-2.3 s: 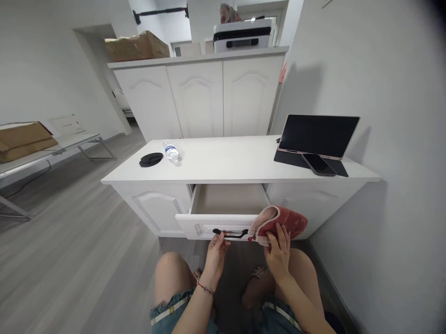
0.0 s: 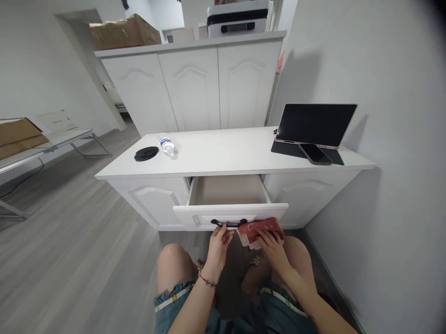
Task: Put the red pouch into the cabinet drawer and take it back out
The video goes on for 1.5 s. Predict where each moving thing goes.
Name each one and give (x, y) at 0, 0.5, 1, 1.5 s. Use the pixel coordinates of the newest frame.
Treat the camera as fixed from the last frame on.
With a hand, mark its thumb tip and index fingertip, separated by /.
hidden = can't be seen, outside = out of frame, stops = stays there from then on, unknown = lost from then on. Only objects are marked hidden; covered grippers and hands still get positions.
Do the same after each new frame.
red patterned cloth pouch: (260, 231) (273, 219) (272, 212) (262, 215)
white drawer with black handle: (230, 216) (229, 215) (229, 207) (228, 193)
left hand: (227, 224)/(224, 228) (227, 224)/(225, 225) (226, 213)/(224, 216) (225, 200)/(223, 204)
right hand: (265, 243)/(255, 238) (272, 229)/(267, 222) (266, 224)/(266, 214) (255, 221)/(256, 216)

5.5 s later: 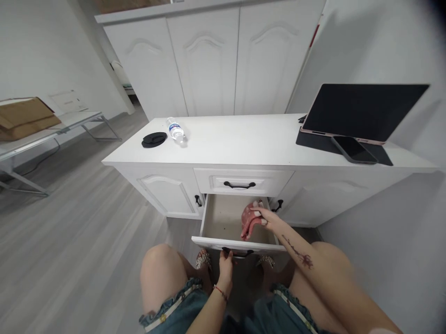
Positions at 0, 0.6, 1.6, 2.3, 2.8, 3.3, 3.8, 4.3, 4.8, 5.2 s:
red patterned cloth pouch: hidden (225, 228) (224, 202) (239, 202) (248, 204) (250, 210) (250, 221) (245, 228) (228, 224) (228, 212)

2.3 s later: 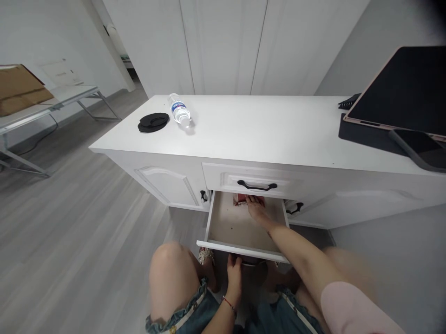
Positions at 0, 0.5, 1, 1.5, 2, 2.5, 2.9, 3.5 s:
red patterned cloth pouch: (249, 199) (259, 202) (260, 209) (261, 222) (254, 230) (236, 223) (236, 210) (246, 208)
right hand: (251, 203)/(245, 196) (262, 208)/(255, 202) (264, 220)/(257, 216) (266, 236)/(259, 232) (257, 249)/(254, 247) (234, 236)/(229, 233) (232, 220)/(230, 217) (243, 211)/(240, 206)

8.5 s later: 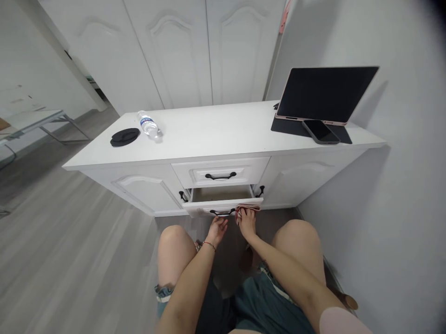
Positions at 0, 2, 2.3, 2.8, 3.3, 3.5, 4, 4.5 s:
red patterned cloth pouch: (247, 209) (211, 220) (204, 218) (197, 213) (209, 212) (214, 212) (234, 209) (254, 207)
left hand: (224, 219)/(219, 217) (206, 224)/(206, 223) (201, 227)/(201, 226) (198, 229)/(197, 228) (203, 226)/(202, 226) (205, 226)/(206, 224) (216, 216)/(216, 215) (220, 212)/(217, 216)
right hand: (241, 216)/(239, 209) (218, 217)/(220, 215) (213, 218)/(213, 213) (207, 212)/(205, 206) unknown

